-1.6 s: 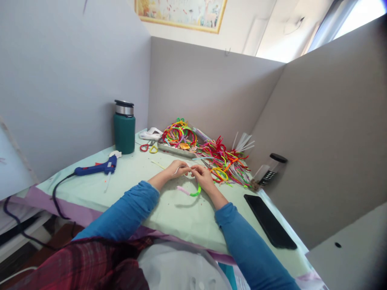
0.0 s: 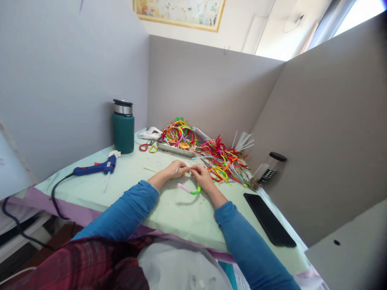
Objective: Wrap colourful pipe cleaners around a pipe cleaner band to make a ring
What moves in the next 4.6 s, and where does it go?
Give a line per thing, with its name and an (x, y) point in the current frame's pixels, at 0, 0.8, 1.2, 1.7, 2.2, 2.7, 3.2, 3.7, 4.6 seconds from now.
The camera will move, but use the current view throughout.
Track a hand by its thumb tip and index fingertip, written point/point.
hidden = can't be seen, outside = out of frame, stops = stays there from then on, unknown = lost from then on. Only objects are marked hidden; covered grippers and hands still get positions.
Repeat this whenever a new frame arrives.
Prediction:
pale yellow pipe cleaner: (155, 170) (178, 180) (178, 177) (177, 177) (177, 176) (176, 176) (176, 177) (198, 155) (184, 155)

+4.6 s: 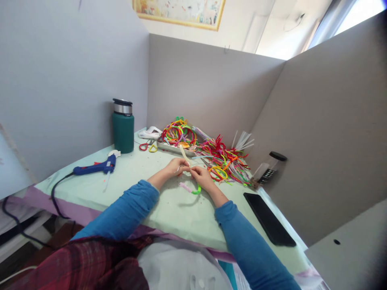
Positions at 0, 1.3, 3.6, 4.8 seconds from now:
pale yellow pipe cleaner: (184, 155) (195, 140) hidden (181, 158)

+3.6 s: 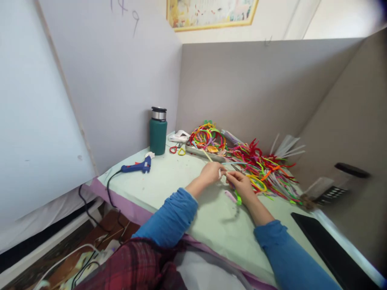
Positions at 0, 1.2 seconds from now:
headband wrapped in pink, green and purple pipe cleaners: (238, 197) (233, 191)

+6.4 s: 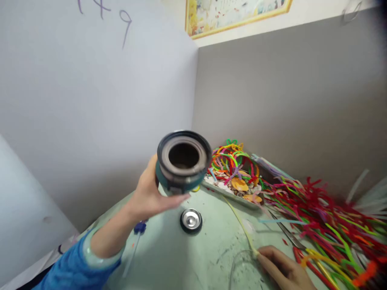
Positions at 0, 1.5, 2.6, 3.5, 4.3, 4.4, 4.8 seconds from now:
headband wrapped in pink, green and purple pipe cleaners: (257, 262) outside outside outside outside outside outside
pale yellow pipe cleaner: (238, 219) (240, 222) (240, 225) (241, 227) (260, 234) (259, 230) (251, 233)
teal thermos bottle: (180, 168) (165, 172) stops
black and steel thermos lid: (191, 221) (197, 218) (168, 141) stops
left hand: (187, 190)/(170, 153) (192, 230)/(207, 208) (181, 145)/(168, 132) (255, 252)/(259, 251) (271, 268)/(259, 256) (270, 264)/(258, 254) (256, 254)/(252, 256)
right hand: (256, 258)/(255, 263) (255, 254)/(256, 259) (257, 255)/(256, 258) (265, 259)/(262, 260) (266, 261)/(261, 258) (265, 261)/(260, 256) (261, 265)/(257, 264)

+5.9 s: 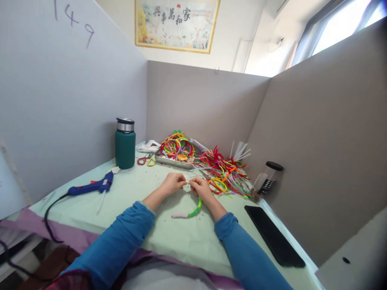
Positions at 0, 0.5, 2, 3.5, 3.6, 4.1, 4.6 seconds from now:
pale yellow pipe cleaner: (186, 184) (163, 179) (161, 178) (154, 187) (154, 187) (176, 190) (178, 193)

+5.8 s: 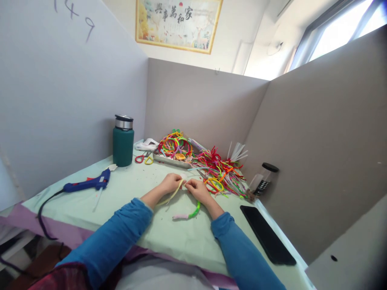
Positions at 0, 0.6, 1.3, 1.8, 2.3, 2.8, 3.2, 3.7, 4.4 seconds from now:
headband wrapped in pink, green and purple pipe cleaners: (198, 205) (198, 205) (195, 181) (183, 156) (185, 153) (196, 179) (194, 201) stops
pale yellow pipe cleaner: (172, 195) (171, 181) (166, 168) (126, 154) (125, 150) (154, 157) (162, 166) (182, 177) (167, 166)
left hand: (186, 181)/(181, 188) (188, 184)/(181, 189) (178, 171)/(176, 176) (167, 148)/(163, 155) (168, 144)/(163, 151) (183, 165)/(179, 170) (184, 180)/(180, 184) (183, 177)/(182, 182) (184, 178)/(184, 180)
right hand: (186, 185)/(187, 189) (187, 186)/(186, 189) (199, 176)/(197, 180) (177, 178)/(174, 172) (155, 182)/(152, 178) (192, 172)/(190, 179) (184, 181)/(184, 187) (187, 179)/(187, 183) (186, 179)/(187, 184)

